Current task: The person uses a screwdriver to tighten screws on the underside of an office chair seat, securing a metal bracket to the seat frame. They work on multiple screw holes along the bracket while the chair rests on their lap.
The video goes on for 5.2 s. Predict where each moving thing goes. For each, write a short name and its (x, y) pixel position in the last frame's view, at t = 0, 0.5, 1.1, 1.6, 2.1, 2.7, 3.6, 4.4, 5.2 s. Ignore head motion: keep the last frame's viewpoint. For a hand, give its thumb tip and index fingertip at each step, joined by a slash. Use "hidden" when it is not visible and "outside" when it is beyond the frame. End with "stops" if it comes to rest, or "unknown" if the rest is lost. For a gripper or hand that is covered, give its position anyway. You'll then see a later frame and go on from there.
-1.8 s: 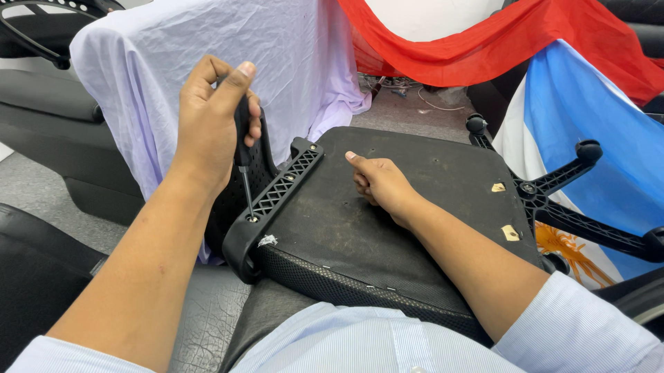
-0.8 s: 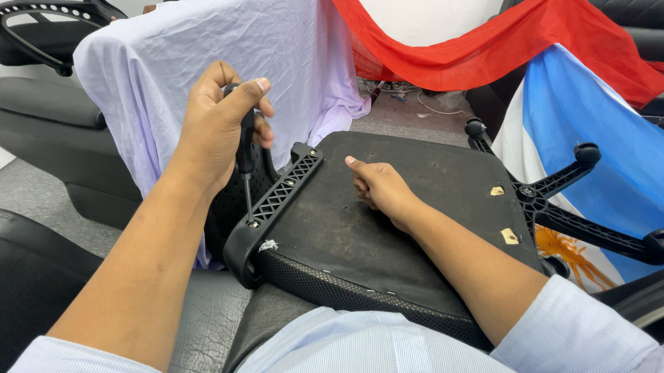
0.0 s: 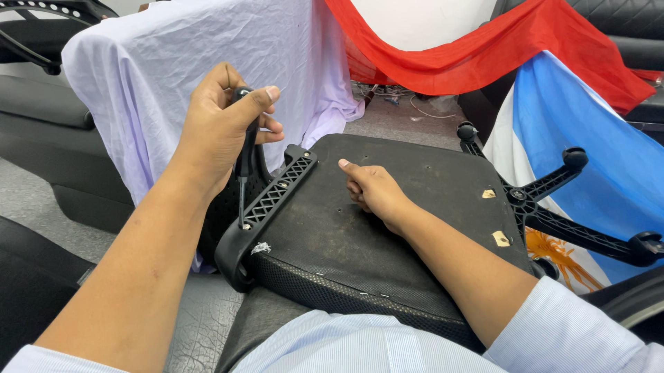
black-handled screwdriver: (245, 159) (232, 157) (212, 164) (217, 158) (218, 158) (230, 161) (237, 157) (234, 159) (231, 158)
left hand: (270, 85)/(249, 97) (234, 72)/(240, 110) (193, 79)/(204, 112) (194, 71)/(204, 103) (208, 68)/(217, 111) (226, 82)/(227, 121) (226, 66)/(241, 104) (242, 79)/(227, 102) (223, 75)/(228, 91)

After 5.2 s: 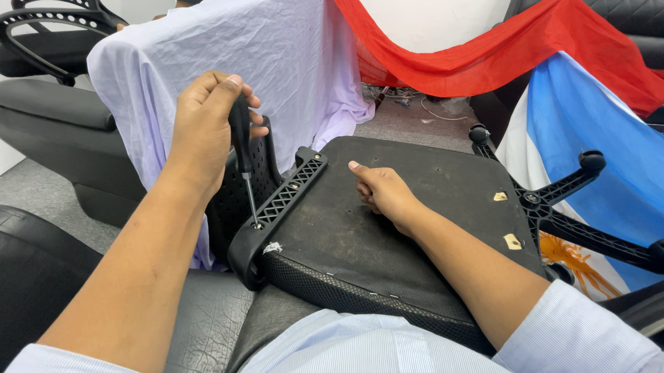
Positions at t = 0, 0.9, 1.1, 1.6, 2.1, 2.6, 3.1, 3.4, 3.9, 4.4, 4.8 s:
left hand: (238, 78)/(242, 93) (249, 80)/(239, 99) (249, 81)/(233, 97) (233, 77)/(229, 101) (232, 74)/(234, 99) (256, 88)/(240, 102) (233, 78)/(252, 103) (252, 84)/(255, 102) (248, 75)/(246, 100) (229, 78)/(237, 96) (256, 75)/(259, 97)

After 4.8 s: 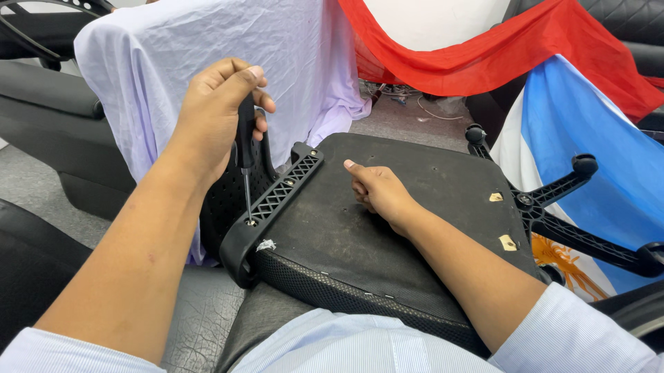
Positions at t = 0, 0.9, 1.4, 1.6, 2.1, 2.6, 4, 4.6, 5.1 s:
black-handled screwdriver: (245, 153) (246, 152) (242, 151) (242, 148) (227, 151) (232, 149) (235, 148) (230, 150) (237, 150)
left hand: (253, 66)/(255, 89) (258, 78)/(242, 82) (246, 72)/(253, 84) (233, 71)/(252, 87) (233, 71)/(218, 81) (243, 68)/(231, 86) (240, 57)/(241, 90) (246, 70)/(235, 88) (234, 64)/(250, 90)

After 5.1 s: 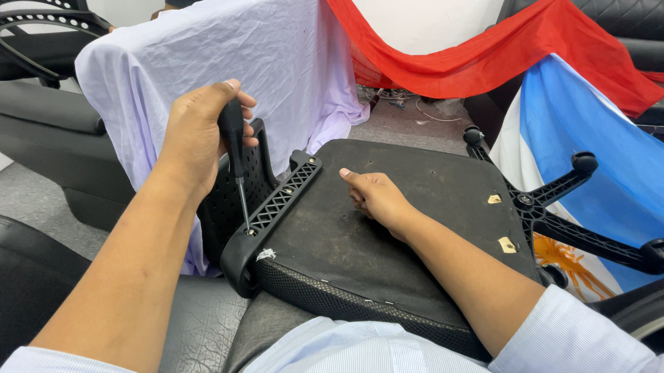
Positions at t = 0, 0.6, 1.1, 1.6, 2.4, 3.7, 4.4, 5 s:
black-handled screwdriver: (237, 164) (225, 164) (232, 164) (229, 162) (235, 163) (213, 175) (213, 159) (222, 163)
left hand: (230, 80)/(247, 105) (228, 90)/(222, 101) (232, 94)/(227, 107) (215, 83)/(235, 98) (224, 89)/(249, 104) (184, 102)/(181, 114) (179, 53)/(194, 97) (203, 60)/(213, 107)

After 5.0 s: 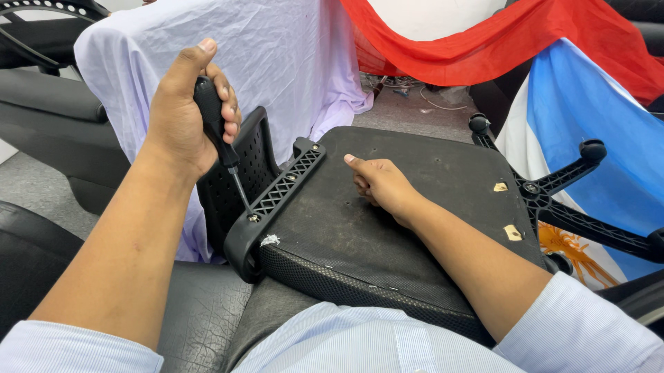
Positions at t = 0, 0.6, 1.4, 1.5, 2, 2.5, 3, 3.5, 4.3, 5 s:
left hand: (204, 43)/(215, 92) (199, 66)/(225, 80) (204, 74)/(218, 74) (216, 77)/(223, 75) (238, 79)/(211, 79) (219, 79)/(205, 80) (198, 73)/(209, 80) (220, 82)/(202, 87) (211, 81)/(213, 85) (214, 90)/(230, 93)
right hand: (349, 156)/(369, 186) (349, 157)/(370, 186) (360, 162)/(366, 183) stops

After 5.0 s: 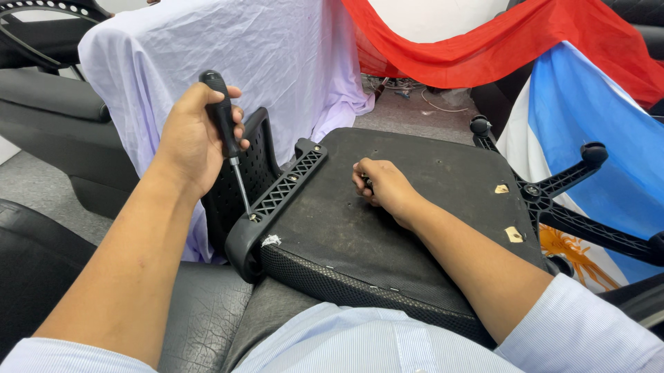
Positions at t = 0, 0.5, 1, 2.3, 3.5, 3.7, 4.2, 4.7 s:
black-handled screwdriver: (229, 145) (229, 143) (225, 145) (211, 148) (220, 143) (221, 144) (231, 143) (227, 146)
left hand: (217, 91)/(233, 94) (231, 92)/(221, 91) (217, 92)/(203, 99) (195, 99)/(197, 96) (198, 90)/(215, 87) (198, 92)/(215, 89) (198, 77)/(226, 90) (209, 78)/(224, 86)

